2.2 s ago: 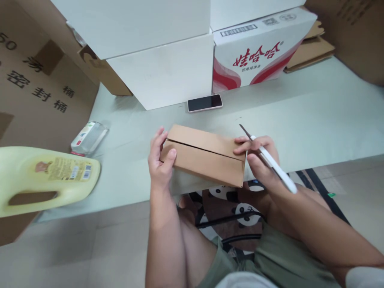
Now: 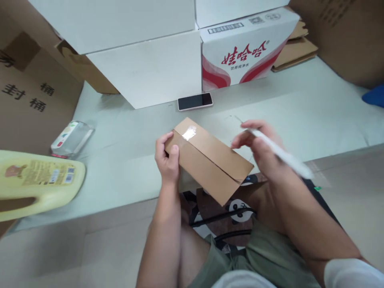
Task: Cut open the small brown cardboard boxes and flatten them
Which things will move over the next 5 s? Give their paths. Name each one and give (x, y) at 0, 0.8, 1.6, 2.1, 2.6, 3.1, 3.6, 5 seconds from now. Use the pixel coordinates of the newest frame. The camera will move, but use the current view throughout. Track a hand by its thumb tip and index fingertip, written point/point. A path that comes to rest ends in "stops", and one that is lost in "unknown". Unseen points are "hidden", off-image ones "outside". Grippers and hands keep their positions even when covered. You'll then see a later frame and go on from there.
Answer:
small brown cardboard box: (208, 160) (209, 157) (212, 157) (216, 153) (193, 150) (197, 142) (205, 130) (202, 150)
white utility knife: (277, 150) (225, 155) (227, 152) (284, 140) (247, 131) (249, 113) stops
left hand: (175, 144)/(172, 135) (188, 148)/(183, 139) (188, 149)/(184, 139) (182, 147)/(170, 136) (147, 142)/(147, 140) unknown
right hand: (252, 146)/(238, 132) (209, 152)/(198, 144) (208, 149)/(199, 145) (303, 137)/(282, 121) (244, 141)/(241, 128) (240, 156)/(221, 145) (223, 155)/(237, 136) (258, 128)/(250, 135)

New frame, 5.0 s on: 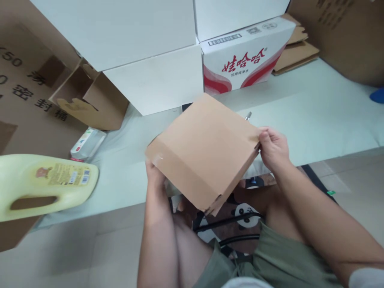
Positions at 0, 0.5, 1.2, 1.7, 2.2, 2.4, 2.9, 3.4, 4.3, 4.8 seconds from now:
small brown cardboard box: (204, 152) (198, 139) (213, 134) (217, 140) (205, 142) (207, 146) outside (292, 44) stops
white utility knife: (248, 116) (248, 116) (248, 116) (248, 116) (248, 116) (248, 116) (248, 116) (248, 116) (109, 112) hidden
left hand: (160, 146)/(162, 149) (159, 143)/(164, 144) (176, 151)/(174, 139) (185, 161)/(190, 152) (178, 152)/(171, 146) (178, 153)/(171, 148) (178, 150)/(176, 151) (183, 144)/(180, 147) (126, 158)/(136, 162) (113, 163)/(121, 167)
right hand: (257, 131)/(250, 137) (248, 132)/(240, 137) (255, 124)/(240, 123) (242, 139)/(243, 133) (242, 145)/(239, 140) (243, 150)/(240, 149) (383, 134)/outside (291, 87)/(294, 84) (117, 125)/(117, 124) unknown

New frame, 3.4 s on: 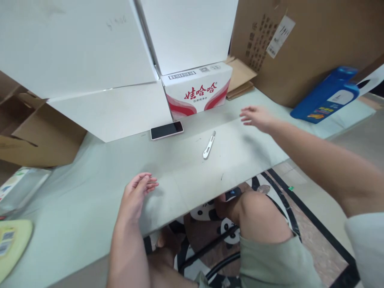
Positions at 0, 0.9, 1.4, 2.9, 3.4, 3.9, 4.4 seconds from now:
white utility knife: (209, 146) (61, 149) hidden (224, 171) (232, 179) (227, 163) (222, 149)
small brown cardboard box: (36, 132) (36, 132) hidden (175, 159) stops
left hand: (152, 174)/(150, 176) (76, 206)/(92, 207) (56, 217)/(69, 219) (144, 198)/(133, 165) (147, 192)/(133, 168) (152, 178)/(151, 173) (155, 177)/(131, 161)
right hand: (240, 112)/(242, 110) (68, 164)/(67, 162) unknown

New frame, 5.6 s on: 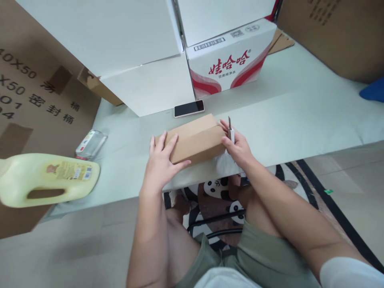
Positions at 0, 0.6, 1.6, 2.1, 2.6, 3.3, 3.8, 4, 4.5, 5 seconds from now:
white utility knife: (232, 133) hidden (177, 169) (181, 169) (211, 156) (138, 199) hidden hidden (147, 194) (223, 144)
small brown cardboard box: (193, 140) (184, 128) (189, 146) (192, 147) (194, 147) (193, 146) (191, 145) (192, 145) (192, 146) (184, 144)
left hand: (191, 164)/(178, 137) (167, 146)/(178, 146) (186, 156)/(194, 145) (184, 157)/(193, 146) (187, 156)/(196, 145) (190, 156)/(193, 144) (190, 156)/(194, 144) (190, 156)/(193, 145) (189, 157)/(192, 145) (176, 153)/(179, 143)
right hand: (220, 136)/(217, 123) (217, 155)/(208, 134) (214, 157)/(201, 156) (232, 142)/(228, 140) (246, 140)/(243, 132) (208, 162)/(203, 160) (203, 160)/(200, 156) (208, 159)/(203, 159) (219, 159)/(212, 163) (234, 142)/(235, 126)

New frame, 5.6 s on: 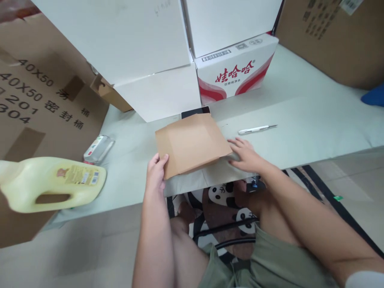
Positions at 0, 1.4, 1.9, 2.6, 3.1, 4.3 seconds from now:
small brown cardboard box: (192, 145) (210, 164) (197, 156) (199, 152) (205, 147) (369, 45)
right hand: (228, 160)/(223, 146) (262, 138)/(252, 142) (243, 142)/(245, 142) (241, 140)/(243, 123) (237, 140)/(238, 135) (339, 96)/(344, 106)

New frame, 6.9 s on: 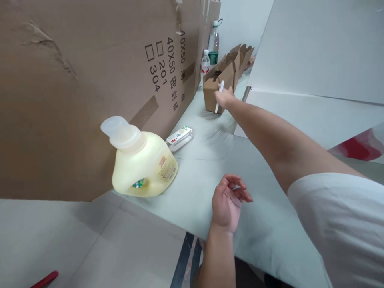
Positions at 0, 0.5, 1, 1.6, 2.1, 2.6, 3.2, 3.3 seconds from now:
white utility knife: (219, 97) (219, 102) outside outside outside outside outside outside
small brown cardboard box: (217, 90) (211, 102) (376, 233) outside outside outside (363, 199) (383, 212)
left hand: (228, 179)/(238, 182) (213, 174)/(219, 175) (237, 182)/(236, 174) (366, 227)/(337, 193) (382, 240)/(342, 219) outside (320, 200)/(315, 203) (327, 211)/(327, 216)
right hand: (216, 94)/(220, 88) (213, 98)/(215, 89) outside outside outside outside outside outside

